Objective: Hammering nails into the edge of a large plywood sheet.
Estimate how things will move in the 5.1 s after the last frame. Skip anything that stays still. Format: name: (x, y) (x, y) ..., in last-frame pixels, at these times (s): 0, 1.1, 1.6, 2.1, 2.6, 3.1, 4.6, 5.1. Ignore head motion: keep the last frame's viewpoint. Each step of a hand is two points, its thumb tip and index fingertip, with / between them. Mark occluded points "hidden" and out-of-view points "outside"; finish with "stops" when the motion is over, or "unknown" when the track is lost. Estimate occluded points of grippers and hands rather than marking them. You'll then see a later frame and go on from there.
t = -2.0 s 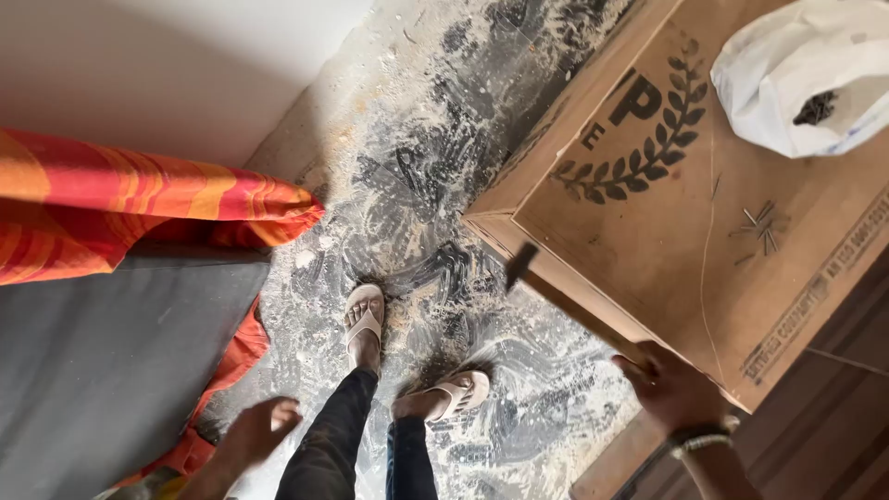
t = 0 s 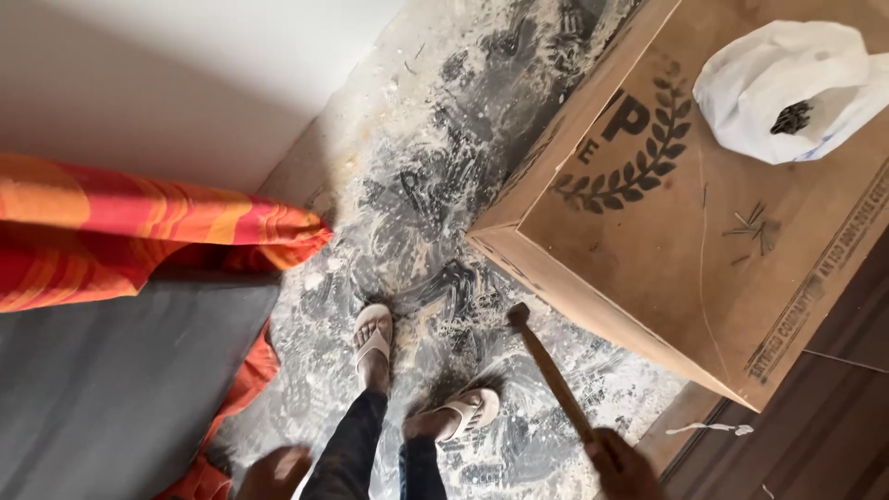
wooden-handled hammer: (551, 375) (562, 325) (633, 321) (717, 316) (822, 309) outside (828, 400) (784, 383)
left hand: (318, 443)/(313, 429) (516, 253)/(496, 216) (655, 333)/(647, 274) (791, 223)/(787, 210) (607, 338)/(592, 333) (703, 307)/(689, 313) (842, 206)/(820, 202) (827, 209)/(807, 201)
right hand: (592, 435)/(587, 436) (557, 387)/(558, 395) unknown

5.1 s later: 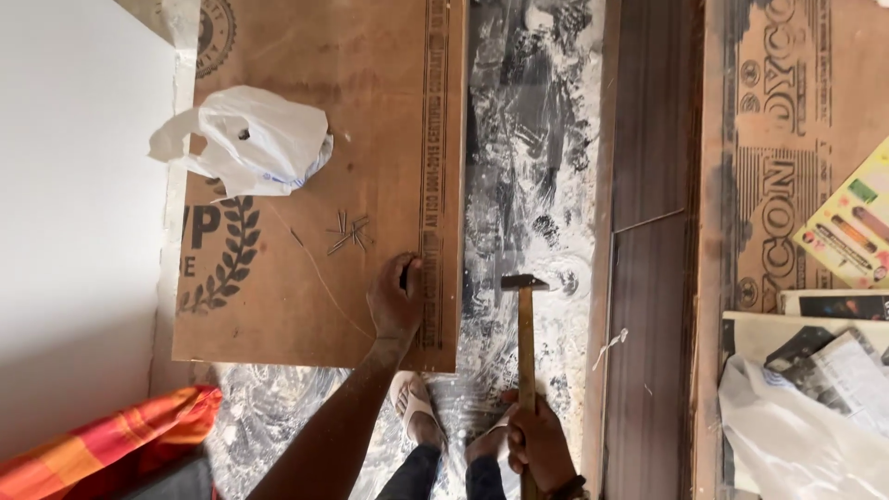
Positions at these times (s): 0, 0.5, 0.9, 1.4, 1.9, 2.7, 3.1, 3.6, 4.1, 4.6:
wooden-handled hammer: (526, 364) (479, 325) (549, 356) (570, 352) (533, 262) (509, 213) (541, 247) (502, 151) (525, 113) (558, 169)
small metal nail: (418, 260) (421, 266) (445, 241) (467, 165) (465, 167) (474, 171) (455, 175) stops
left hand: (416, 262)/(413, 258) (418, 267)/(417, 263) (439, 240)/(443, 234) (461, 161)/(459, 157) (459, 157)/(456, 153) (457, 159)/(455, 155) (456, 188)/(398, 143) (447, 197)/(387, 158) (445, 204)/(384, 168) (444, 207)/(386, 174)
right hand: (517, 407)/(505, 398) (461, 370)/(461, 349) (536, 403)/(531, 383) (565, 420)/(557, 401) (535, 329)/(534, 318) (519, 272)/(523, 269) (538, 307)/(535, 303) (503, 251)/(502, 247) (512, 246)/(518, 243) (508, 249)/(507, 241)

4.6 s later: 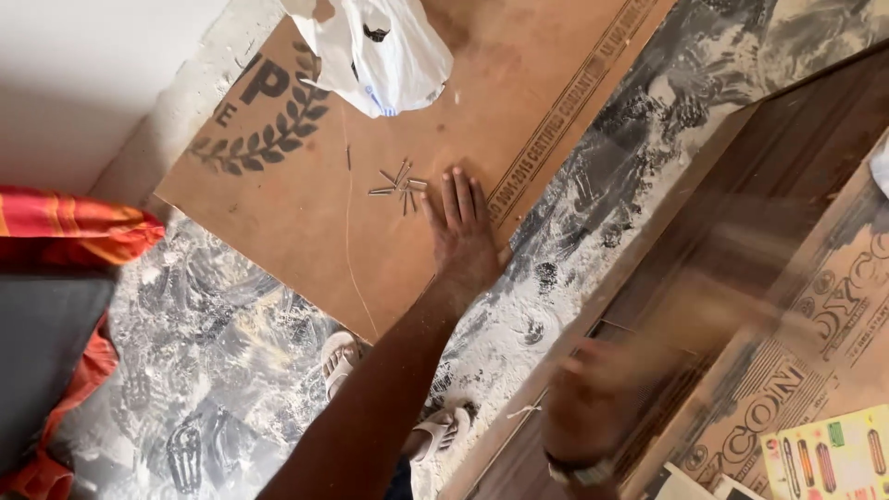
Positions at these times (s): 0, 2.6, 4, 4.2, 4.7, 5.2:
wooden-handled hammer: (694, 319) (618, 317) (645, 240) (690, 177) (675, 137) (651, 128)
left hand: (512, 253)/(475, 183) (467, 162)/(463, 132) (600, 74)/(600, 72) (607, 74)/(605, 72) stops
right hand: (584, 360)/(583, 347) (601, 381)/(595, 375) (632, 294)/(616, 280) (661, 235)/(646, 220) (656, 198)/(646, 189) (643, 200)/(638, 197)

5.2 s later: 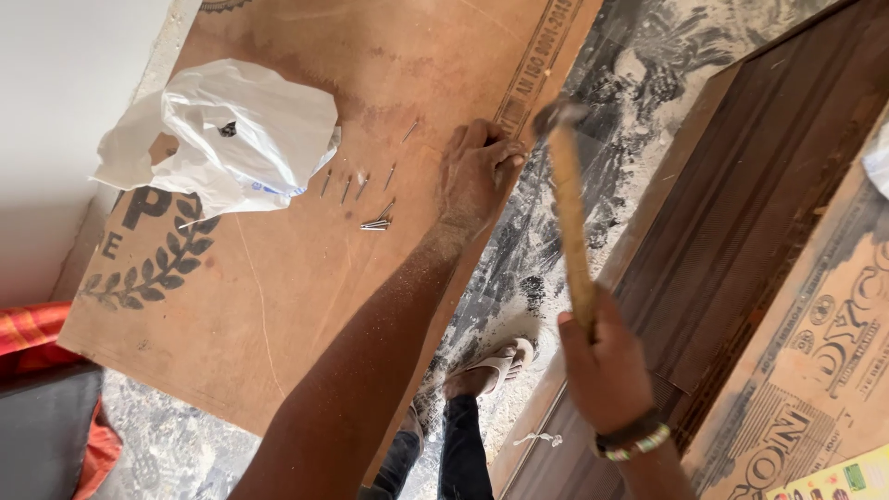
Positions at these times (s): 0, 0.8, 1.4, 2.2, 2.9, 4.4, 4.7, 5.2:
wooden-handled hammer: (571, 222) (571, 239) (550, 238) (550, 249) (644, 209) (615, 342) (610, 314) (560, 110)
left hand: (524, 160)/(520, 149) (515, 166)/(512, 156) (511, 195)/(455, 137) (509, 199)/(454, 145) (510, 201)/(454, 146) (362, 272)/(359, 270) (396, 194)/(397, 192) (504, 69)/(503, 67)
right hand: (569, 312)/(570, 299) (559, 323)/(559, 314) (553, 316)/(551, 308) (547, 323)/(551, 309) (579, 318)/(577, 304) (614, 414)/(610, 405) (597, 390)/(589, 382) (534, 132)/(528, 120)

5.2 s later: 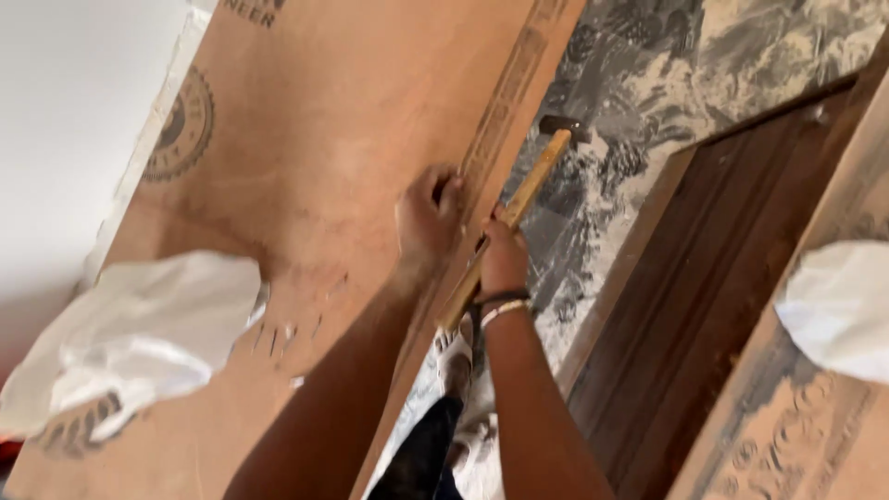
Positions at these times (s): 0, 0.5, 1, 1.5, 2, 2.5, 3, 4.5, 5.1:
wooden-handled hammer: (517, 208) (679, 245) (628, 282) (596, 217) (575, 217) (566, 268) (614, 202) (537, 224) (575, 240)
small metal nail: (460, 175) (491, 168) (516, 156) (515, 159) (521, 161) (500, 166) (500, 166) hidden hidden
left hand: (459, 177)/(459, 174) (485, 172)/(486, 165) (515, 159)/(512, 153) (516, 160)/(512, 156) (516, 161)/(513, 156) (502, 204)/(449, 133) stops
right hand: (490, 227)/(487, 212) (664, 261)/(620, 249) (606, 338)/(591, 324) (580, 299)/(577, 279) (562, 296)/(563, 277) (548, 294)/(528, 289) (553, 298)/(552, 279) (528, 287)/(525, 290) (546, 291)/(546, 285)

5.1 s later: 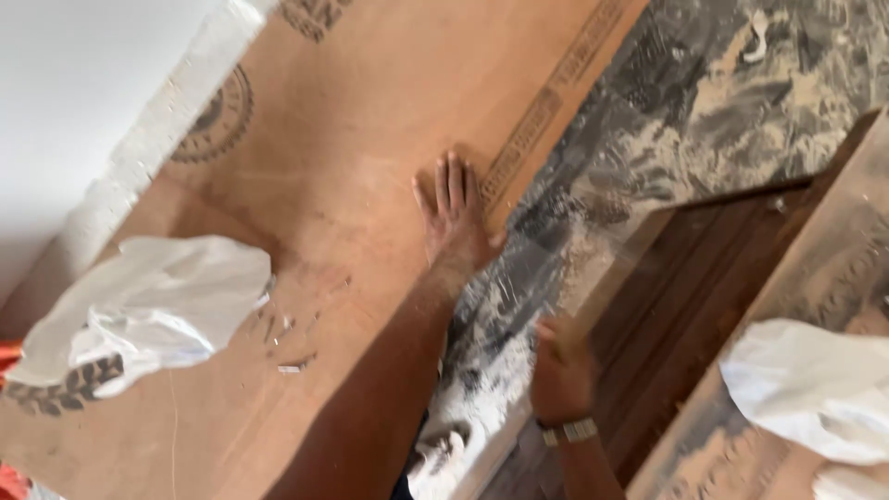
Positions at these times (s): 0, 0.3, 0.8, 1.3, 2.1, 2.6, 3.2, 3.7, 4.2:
wooden-handled hammer: (576, 285) (555, 275) (576, 323) (580, 394) (564, 210) (604, 303) (615, 246) (602, 199) (624, 178)
small metal nail: hidden hidden hidden hidden (473, 251) (568, 130) (569, 132) (567, 139) (566, 139)
left hand: (503, 238)/(466, 162) (504, 240)/(467, 164) (497, 223)/(469, 161) (366, 306)/(356, 284) (463, 255)/(466, 248) (563, 133)/(563, 127) (568, 139)/(565, 131) (570, 145)/(569, 135) (569, 165)/(550, 117)
right hand: (544, 330)/(543, 325) (525, 329)/(525, 326) (550, 382)/(541, 380) (555, 460)/(555, 446) (538, 220)/(533, 217) (587, 339)/(575, 327) (605, 290)/(597, 289) (605, 258)/(605, 257) (620, 246)/(614, 238)

